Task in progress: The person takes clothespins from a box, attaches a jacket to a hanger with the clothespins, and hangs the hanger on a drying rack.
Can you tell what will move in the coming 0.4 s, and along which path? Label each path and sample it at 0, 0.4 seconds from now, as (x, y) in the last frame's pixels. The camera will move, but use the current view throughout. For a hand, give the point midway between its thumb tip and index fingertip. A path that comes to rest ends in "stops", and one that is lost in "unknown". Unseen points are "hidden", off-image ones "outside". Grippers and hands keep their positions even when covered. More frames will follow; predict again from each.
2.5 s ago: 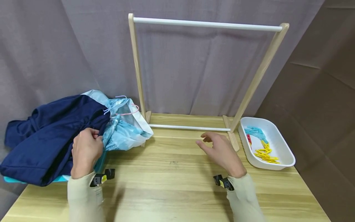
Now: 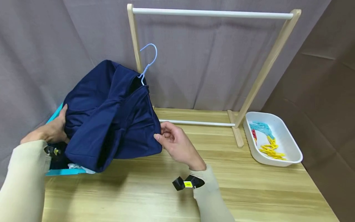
left hand: (78, 122) (67, 113)

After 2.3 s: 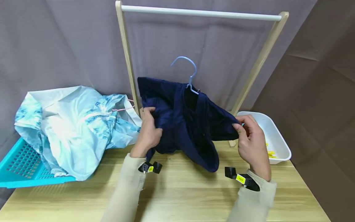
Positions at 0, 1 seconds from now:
navy jacket on a blue hanger: (183, 120) (177, 126)
left hand: (165, 116) (135, 106)
right hand: (238, 122) (252, 118)

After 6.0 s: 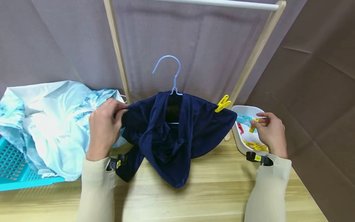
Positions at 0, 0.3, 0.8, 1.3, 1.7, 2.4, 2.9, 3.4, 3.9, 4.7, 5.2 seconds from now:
navy jacket on a blue hanger: (172, 131) (171, 131) (169, 134) (174, 138) (172, 141) (171, 134) (177, 129) (186, 118) (159, 117) (156, 117) (163, 122)
yellow clothespin: (223, 104) (222, 103) (224, 103) (225, 107) (227, 109) (224, 109) (235, 114) (237, 110) (189, 109) (180, 109) (172, 106)
yellow clothespin: (254, 125) (245, 115) (173, 111) (135, 105) (132, 102) (131, 102) (145, 90) (166, 65) (157, 76) (152, 72) (171, 66)
left hand: (132, 107) (132, 108) (135, 109) (136, 108) (135, 108) (134, 107) (139, 103) (175, 120) (201, 137) (195, 145) (174, 140)
right hand: (258, 118) (250, 112) (177, 109) (140, 103) (143, 99) (230, 116) (238, 124) (237, 123) (191, 123) (183, 124) (175, 125)

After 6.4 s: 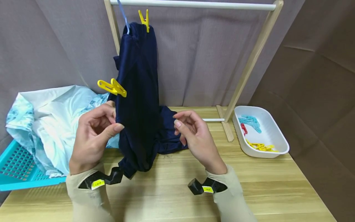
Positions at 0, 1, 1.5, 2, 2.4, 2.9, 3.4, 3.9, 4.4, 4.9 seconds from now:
navy jacket on a blue hanger: (140, 102) (140, 100) (147, 101) (149, 98) (150, 96) (156, 91) stops
light blue and white jacket on a pink hanger: (58, 125) (58, 125) (58, 125) (58, 125) (58, 125) (58, 125) (58, 125) (56, 120) (50, 108) hidden
yellow clothespin: (113, 88) (98, 58) (111, 73) (115, 74) (116, 75) (117, 75) (115, 74) stops
yellow clothespin: (145, 20) (167, 34) (182, 44) (184, 43) stops
left hand: (129, 124) (103, 88) (110, 93) (115, 94) (116, 96) (119, 103) (114, 125) (106, 127) (91, 112) (110, 108)
right hand: (181, 119) (190, 115) (181, 129) (160, 138) (175, 123) (179, 114) (176, 118) (178, 113) (152, 123) (120, 141)

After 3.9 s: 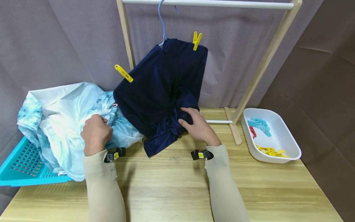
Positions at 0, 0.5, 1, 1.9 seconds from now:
light blue and white jacket on a pink hanger: (71, 125) (67, 114) hidden hidden
left hand: (113, 127) (100, 112) (119, 109) (123, 130)
right hand: (186, 114) (162, 125) (129, 143) (172, 118)

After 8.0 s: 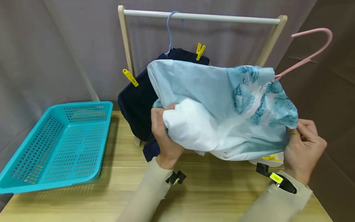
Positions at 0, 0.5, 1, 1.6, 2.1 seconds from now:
light blue and white jacket on a pink hanger: hidden (207, 127) (191, 134) (186, 138) (183, 135)

